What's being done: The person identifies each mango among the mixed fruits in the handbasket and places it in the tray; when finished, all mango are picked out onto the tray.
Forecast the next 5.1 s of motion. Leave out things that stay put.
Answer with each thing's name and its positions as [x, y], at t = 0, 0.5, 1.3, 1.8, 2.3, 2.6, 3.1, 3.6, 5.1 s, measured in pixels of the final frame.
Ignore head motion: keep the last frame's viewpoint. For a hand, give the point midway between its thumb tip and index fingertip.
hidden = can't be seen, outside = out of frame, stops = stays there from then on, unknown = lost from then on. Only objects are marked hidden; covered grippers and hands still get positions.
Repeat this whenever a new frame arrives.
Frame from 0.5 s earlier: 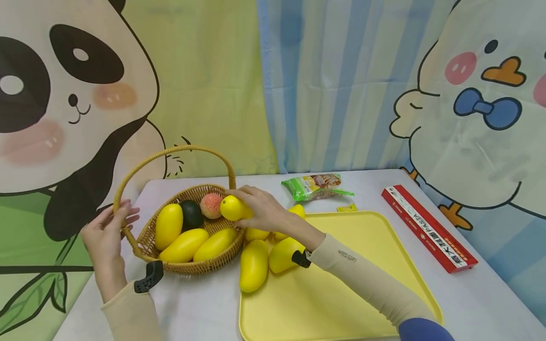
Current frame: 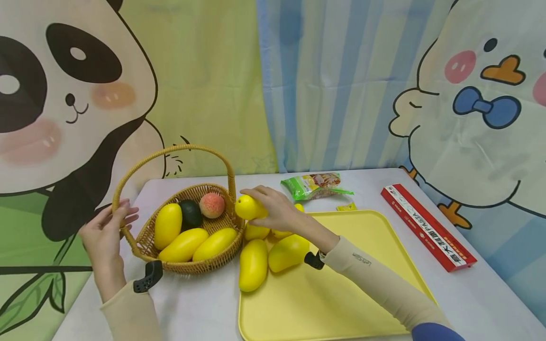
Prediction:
yellow mango: [250, 207] [260, 208] [280, 209] [293, 211] [307, 212] [312, 214] [318, 220] [315, 225] [315, 224]
right hand: [242, 208] [253, 208] [273, 208] [286, 210] [300, 213] [306, 214] [312, 220] [311, 226] [317, 223]

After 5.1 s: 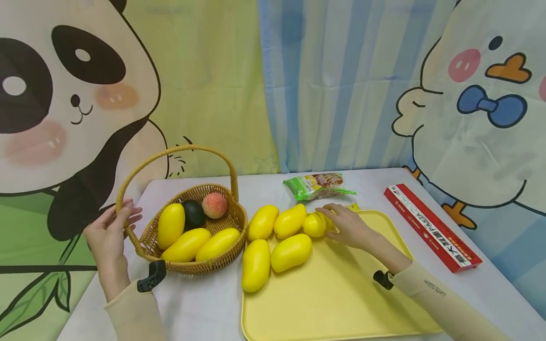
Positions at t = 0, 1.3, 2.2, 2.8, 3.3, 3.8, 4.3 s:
right hand: [319, 223] [239, 224] [219, 229] [214, 238] [212, 243] stops

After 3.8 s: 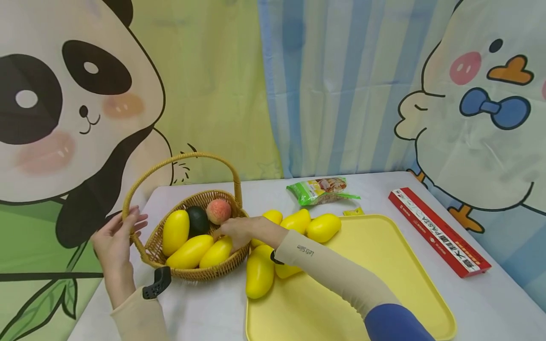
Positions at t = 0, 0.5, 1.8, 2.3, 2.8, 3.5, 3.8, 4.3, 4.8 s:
yellow mango: [218, 251] [218, 251] [222, 239] [226, 232] [235, 230] [247, 231] [254, 233] [272, 232] [287, 234]
right hand: [217, 250] [218, 250] [220, 240] [224, 234] [234, 230] [246, 231] [253, 232] [272, 232] [285, 234]

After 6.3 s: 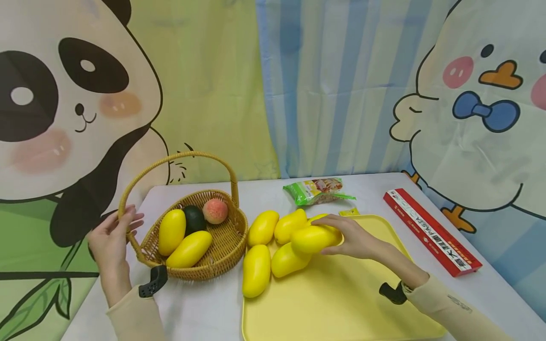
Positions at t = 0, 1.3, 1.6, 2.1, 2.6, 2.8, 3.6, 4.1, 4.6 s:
yellow mango: [317, 239] [333, 243] [331, 244] [331, 245] [328, 249] stops
right hand: [315, 240] [332, 244] [331, 245] [330, 247] [327, 251] [326, 251] [312, 240] [275, 232] [238, 232]

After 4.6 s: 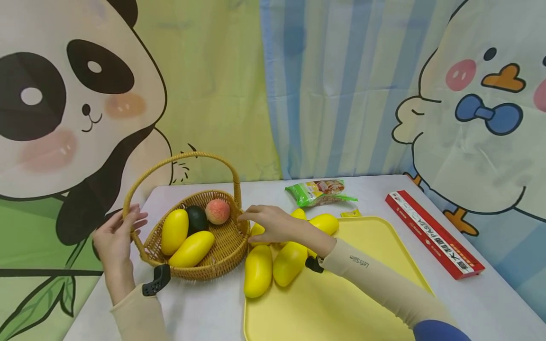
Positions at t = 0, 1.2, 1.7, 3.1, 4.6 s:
yellow mango: [192, 250] [192, 250] [191, 252] [189, 255] [204, 245]
right hand: [240, 232] [196, 250] [193, 254] [188, 256] [202, 248]

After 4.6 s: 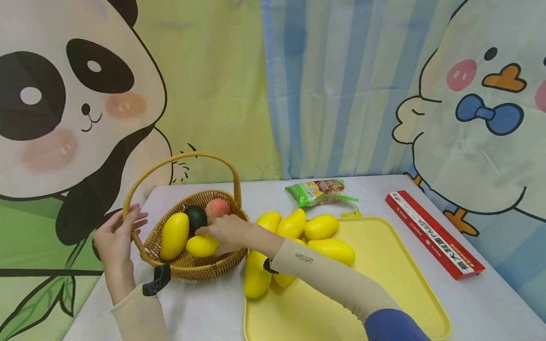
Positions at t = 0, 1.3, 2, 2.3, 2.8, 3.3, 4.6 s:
yellow mango: [204, 245] [220, 240] [230, 238] [237, 239] [249, 240] [263, 236] [291, 234]
right hand: [202, 248] [216, 242] [227, 240] [233, 241] [245, 242] [260, 239] [287, 237]

